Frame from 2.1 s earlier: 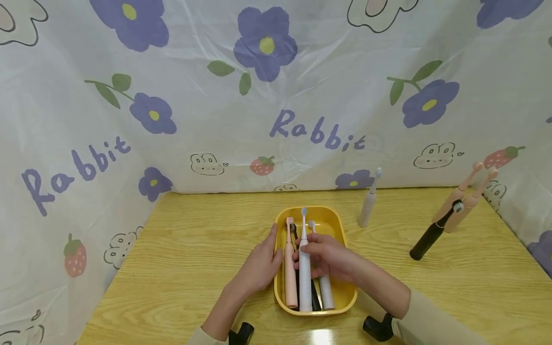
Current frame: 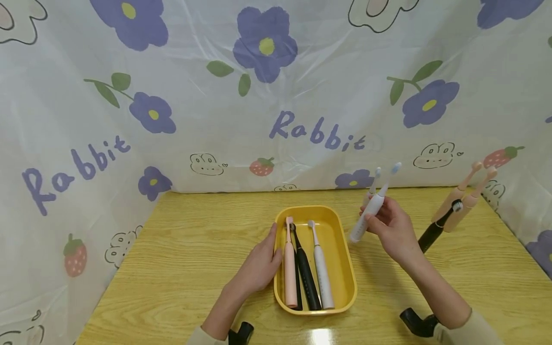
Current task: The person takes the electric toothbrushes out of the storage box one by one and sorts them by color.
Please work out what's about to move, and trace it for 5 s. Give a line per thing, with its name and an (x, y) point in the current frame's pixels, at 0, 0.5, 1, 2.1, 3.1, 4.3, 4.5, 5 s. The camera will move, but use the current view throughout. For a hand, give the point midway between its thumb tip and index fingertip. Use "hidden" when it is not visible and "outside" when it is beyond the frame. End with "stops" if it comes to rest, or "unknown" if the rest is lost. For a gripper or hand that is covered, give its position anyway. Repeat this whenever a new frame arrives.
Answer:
pink electric toothbrush: (290, 265) (290, 265) (290, 265) (290, 265) (290, 265) (294, 263) (294, 264) (303, 262)
right hand: (358, 203) (369, 206) (368, 206) (369, 202) (294, 228) (282, 238) (281, 246) (288, 250)

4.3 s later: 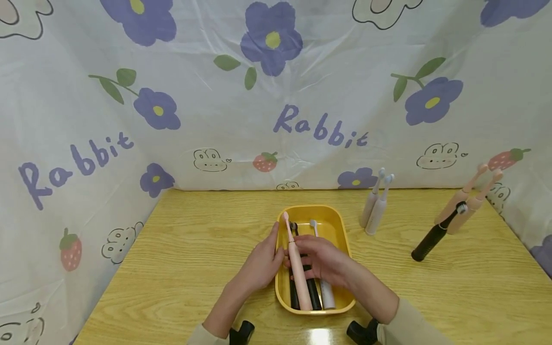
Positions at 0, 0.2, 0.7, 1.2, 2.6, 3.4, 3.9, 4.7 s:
pink electric toothbrush: (297, 265) (297, 266) (305, 264) (325, 247) (445, 252) (496, 228) (484, 216) (479, 214)
right hand: (284, 239) (283, 248) (291, 251) (310, 236) (426, 240) (481, 217) (471, 208) (467, 209)

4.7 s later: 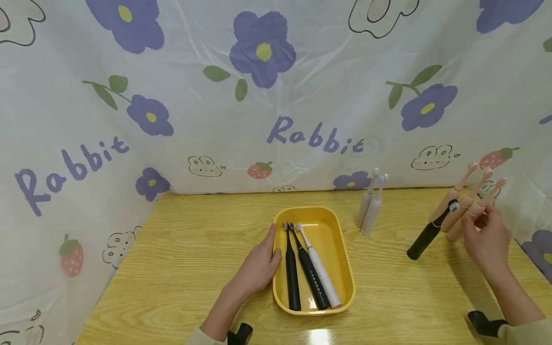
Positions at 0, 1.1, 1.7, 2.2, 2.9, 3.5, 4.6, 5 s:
pink electric toothbrush: (473, 214) (484, 220) stops
right hand: (461, 209) (508, 202) (428, 218) (350, 229) (306, 245) (295, 249) (293, 256) (299, 258)

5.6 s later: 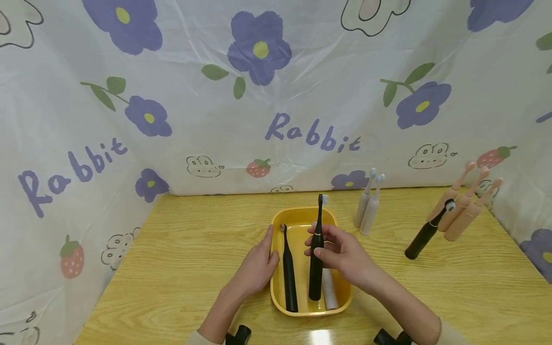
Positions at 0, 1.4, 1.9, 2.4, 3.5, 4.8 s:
black electric toothbrush: (317, 251) (406, 241) (444, 236) (459, 242) (440, 238) (442, 240)
right hand: (303, 239) (389, 231) (425, 225) (442, 230) (427, 230) (463, 228)

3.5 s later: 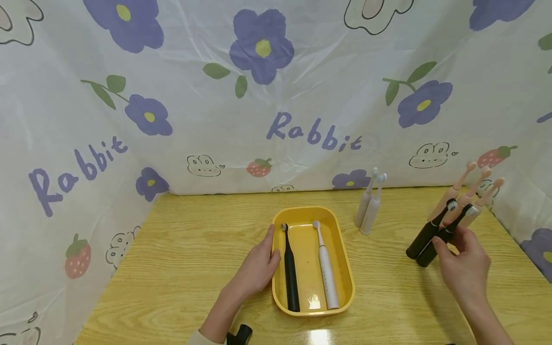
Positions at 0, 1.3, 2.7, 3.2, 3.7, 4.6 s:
white electric toothbrush: (325, 267) (325, 267) (325, 267) (311, 270) (300, 271) (293, 270)
right hand: (428, 229) (465, 228) (318, 236) (308, 239) (298, 245) (289, 258)

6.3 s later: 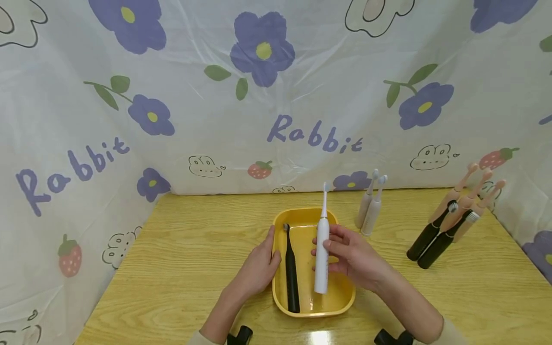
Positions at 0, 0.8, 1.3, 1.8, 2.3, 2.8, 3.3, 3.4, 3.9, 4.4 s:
white electric toothbrush: (323, 242) (370, 212) (383, 213) stops
right hand: (312, 234) (358, 210) (374, 213) (375, 215) (374, 215) (372, 213) (377, 216) (378, 217) (346, 228) (301, 236)

